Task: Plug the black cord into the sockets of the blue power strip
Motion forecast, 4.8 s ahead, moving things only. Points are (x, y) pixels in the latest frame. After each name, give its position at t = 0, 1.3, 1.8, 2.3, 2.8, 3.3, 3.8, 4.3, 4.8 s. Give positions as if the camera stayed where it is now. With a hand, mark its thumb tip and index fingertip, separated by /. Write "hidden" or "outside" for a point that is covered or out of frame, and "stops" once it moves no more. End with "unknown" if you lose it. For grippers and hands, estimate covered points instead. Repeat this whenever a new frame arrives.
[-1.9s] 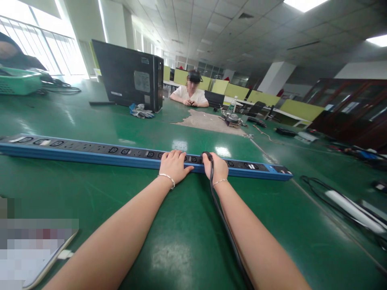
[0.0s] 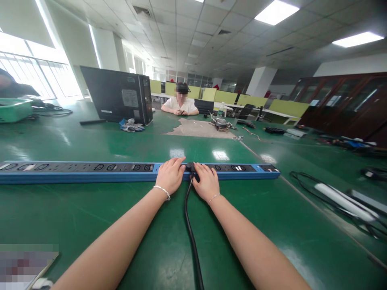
black power cord with plug: (187, 221) (184, 225) (184, 227) (184, 228) (160, 220) (137, 232) (143, 238) (146, 238) (148, 241)
left hand: (183, 165)/(184, 158) (194, 164)/(190, 162) (193, 164)/(190, 162) (193, 163)/(190, 161) (165, 139)/(161, 139) (154, 160)/(152, 161) (160, 163)/(156, 161) stops

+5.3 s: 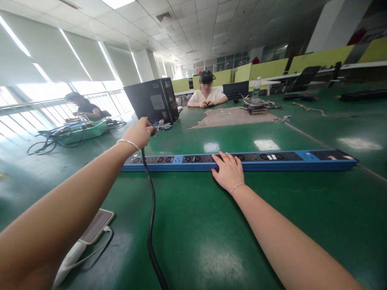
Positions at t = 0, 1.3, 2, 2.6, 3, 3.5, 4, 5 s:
black power cord with plug: (154, 201) (135, 223) (136, 223) (136, 220) (146, 210) (158, 212) (156, 220) (160, 230)
left hand: (153, 127)/(150, 128) (152, 156)/(150, 156) (152, 156)/(150, 157) (152, 156)/(150, 157) (153, 145)/(152, 146) (175, 153)/(173, 155) (177, 154)/(176, 154) (178, 155)/(178, 152)

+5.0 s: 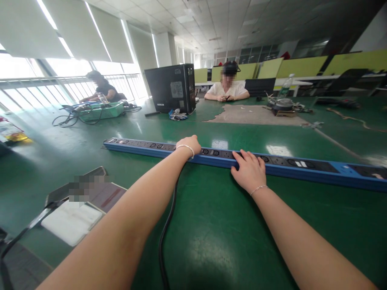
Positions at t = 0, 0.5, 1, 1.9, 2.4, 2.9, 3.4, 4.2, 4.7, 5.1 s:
black power cord with plug: (171, 216) (171, 217) (178, 205) (198, 206) (199, 208) (198, 210) (201, 203) (207, 199) stops
left hand: (196, 146)/(195, 144) (197, 146)/(195, 145) (197, 133)/(194, 134) (224, 146)/(221, 145) (231, 150)/(226, 147) (233, 151)/(227, 147) (227, 151)/(224, 151) (220, 163)/(216, 149) stops

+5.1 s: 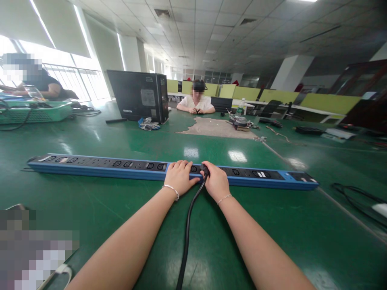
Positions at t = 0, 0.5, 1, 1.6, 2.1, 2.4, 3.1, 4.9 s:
black power cord with plug: (188, 221) (188, 222) (265, 222) (264, 226) (261, 227) (255, 228) (253, 229) (296, 239)
right hand: (203, 170)/(201, 164) (205, 168)/(204, 162) (260, 164)/(258, 160) (249, 168)/(246, 164) (250, 169)/(247, 165) (247, 171)/(244, 166) (247, 172)/(244, 166) (279, 172)/(279, 171)

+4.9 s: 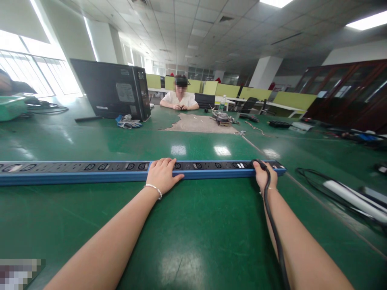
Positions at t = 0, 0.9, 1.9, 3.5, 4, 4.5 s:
black power cord with plug: (270, 219) (270, 218) (283, 220) (281, 219) (278, 219) (275, 219)
right hand: (255, 162)/(256, 161) (255, 164)/(257, 163) (267, 162)/(269, 162) (269, 162)/(269, 161) (262, 162)/(263, 158) (257, 163)/(257, 158)

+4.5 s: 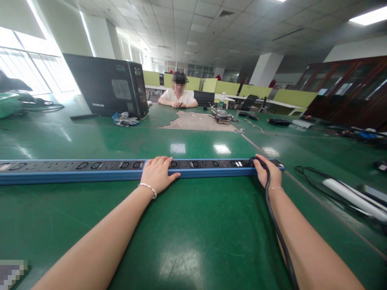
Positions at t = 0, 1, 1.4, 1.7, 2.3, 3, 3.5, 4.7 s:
black power cord with plug: (273, 217) (272, 222) (271, 222) (271, 222) (278, 217) (251, 217) (251, 218) (240, 224)
right hand: (255, 161)/(255, 156) (255, 162)/(255, 159) (255, 163)/(255, 159) (255, 163)/(254, 159) (261, 155)/(259, 153) (230, 159)/(229, 153) (230, 159)/(229, 153) (227, 164)/(226, 157)

